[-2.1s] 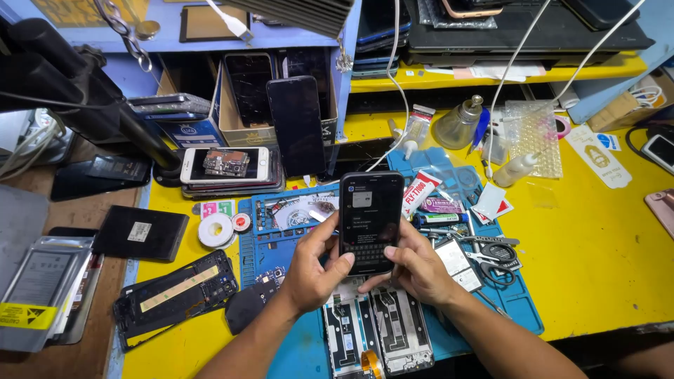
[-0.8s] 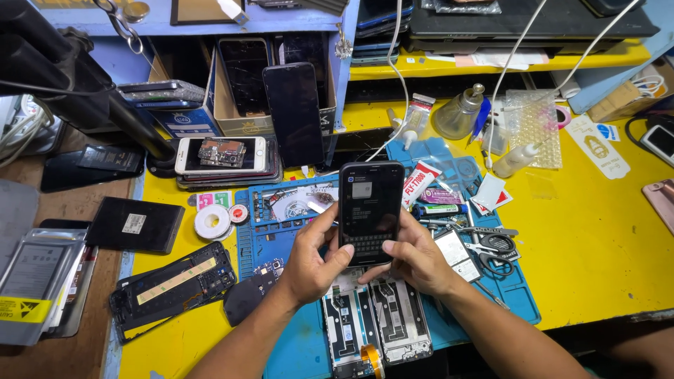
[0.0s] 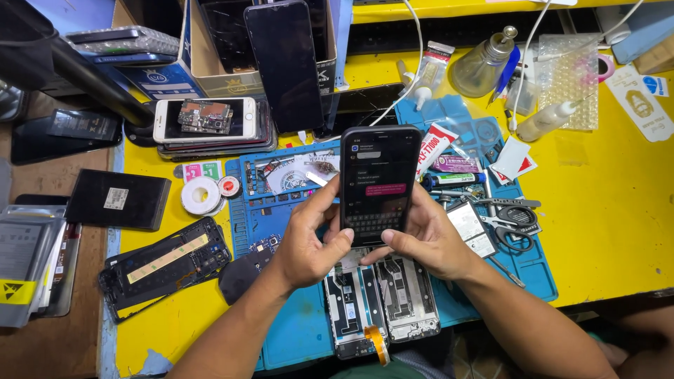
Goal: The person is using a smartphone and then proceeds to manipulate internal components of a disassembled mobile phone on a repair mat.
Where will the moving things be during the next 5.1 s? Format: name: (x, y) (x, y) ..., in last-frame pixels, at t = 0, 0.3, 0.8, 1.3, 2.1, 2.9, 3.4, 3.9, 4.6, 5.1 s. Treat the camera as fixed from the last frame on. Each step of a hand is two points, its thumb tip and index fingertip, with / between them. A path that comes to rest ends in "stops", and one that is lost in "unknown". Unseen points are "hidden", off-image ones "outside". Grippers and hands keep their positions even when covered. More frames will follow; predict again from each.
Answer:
right hand: (383, 236)/(374, 184) (382, 232)/(375, 186) (389, 220)/(379, 186) (378, 237)/(375, 188) (386, 239)/(378, 186) (390, 240)/(378, 183) (390, 240)/(377, 183) (390, 241)/(377, 184) (389, 240)/(375, 185) (394, 231)/(377, 184)

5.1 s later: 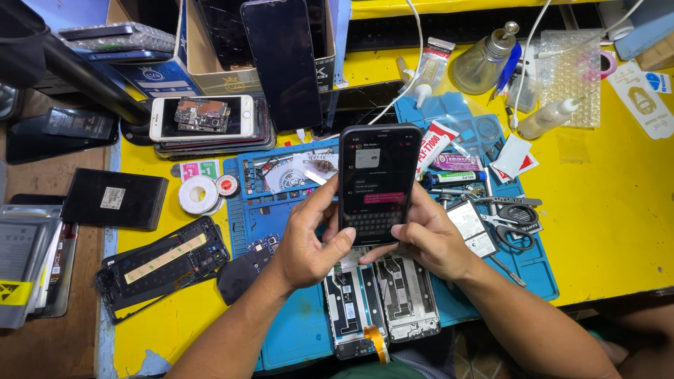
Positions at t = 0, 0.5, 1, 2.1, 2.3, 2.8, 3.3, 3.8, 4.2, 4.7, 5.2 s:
black smartphone with lit chat screen: (378, 184) (378, 184) (378, 184) (378, 185) (379, 185) (380, 184) (407, 169) (407, 161) (418, 152) (413, 143) (421, 146)
left hand: (349, 233)/(348, 170) (349, 233)/(350, 170) (349, 233)/(349, 169) (349, 232)/(349, 169) (349, 232)/(349, 169) (349, 231)/(351, 166) (325, 368)/(322, 322) (302, 363)/(310, 337) (300, 366)/(306, 337) unknown
right hand: (393, 229)/(375, 182) (395, 230)/(374, 181) (394, 230)/(375, 180) (389, 235)/(375, 184) (389, 235)/(375, 184) (392, 230)/(380, 178) (416, 209)/(402, 167) (419, 202)/(401, 156) (429, 192)/(411, 142) (424, 179)/(408, 137) (433, 180)/(417, 139)

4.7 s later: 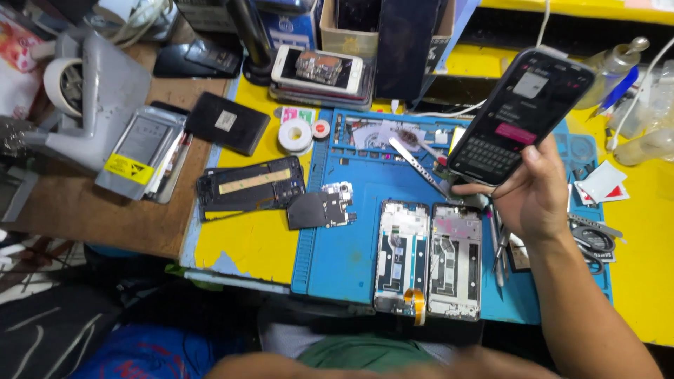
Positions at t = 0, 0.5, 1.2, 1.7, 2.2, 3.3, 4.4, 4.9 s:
black smartphone with lit chat screen: (519, 119) (527, 124) (480, 146) stops
right hand: (524, 152)/(513, 116) (533, 154)/(521, 120) (479, 190)/(478, 137) (476, 189)/(475, 137) (472, 182)/(474, 143) (477, 192)/(473, 144) (466, 196)/(473, 145) (466, 193)/(473, 148)

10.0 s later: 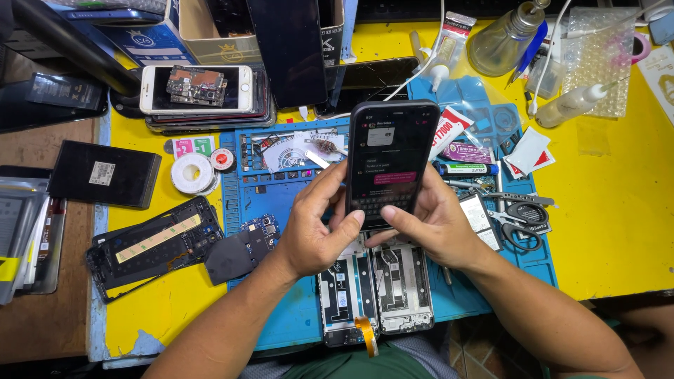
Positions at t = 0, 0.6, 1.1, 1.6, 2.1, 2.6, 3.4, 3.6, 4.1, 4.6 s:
right hand: (386, 211)/(383, 165) (398, 208)/(384, 163) (390, 219)/(383, 166) (384, 215)/(382, 167) (386, 221)/(384, 163) (390, 224)/(384, 163) stops

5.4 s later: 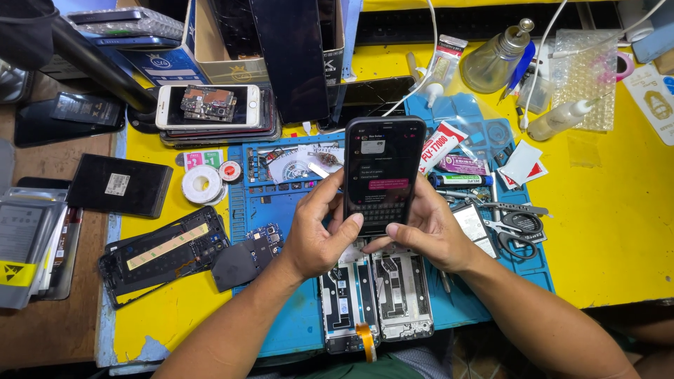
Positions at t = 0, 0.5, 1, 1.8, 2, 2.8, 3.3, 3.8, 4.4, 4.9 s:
black smartphone with lit chat screen: (383, 176) (383, 176) (382, 176) (382, 176) (383, 176) (382, 176) (381, 176) (383, 181) (386, 181) (365, 180)
left hand: (359, 217)/(361, 165) (365, 219)/(360, 168) (363, 219)/(359, 168) (361, 220)/(359, 168) (361, 220)/(359, 169) (359, 218)/(360, 166) (358, 219)/(359, 164) (360, 219)/(358, 167) (366, 218)/(366, 167) (350, 222)/(347, 177)
right hand: (388, 230)/(380, 173) (389, 225)/(380, 175) (393, 218)/(382, 177) (387, 229)/(381, 173) (388, 227)/(381, 174) (380, 229)/(378, 175) (381, 231)/(376, 175) (389, 233)/(381, 174) (400, 233)/(383, 171) (402, 229)/(382, 178)

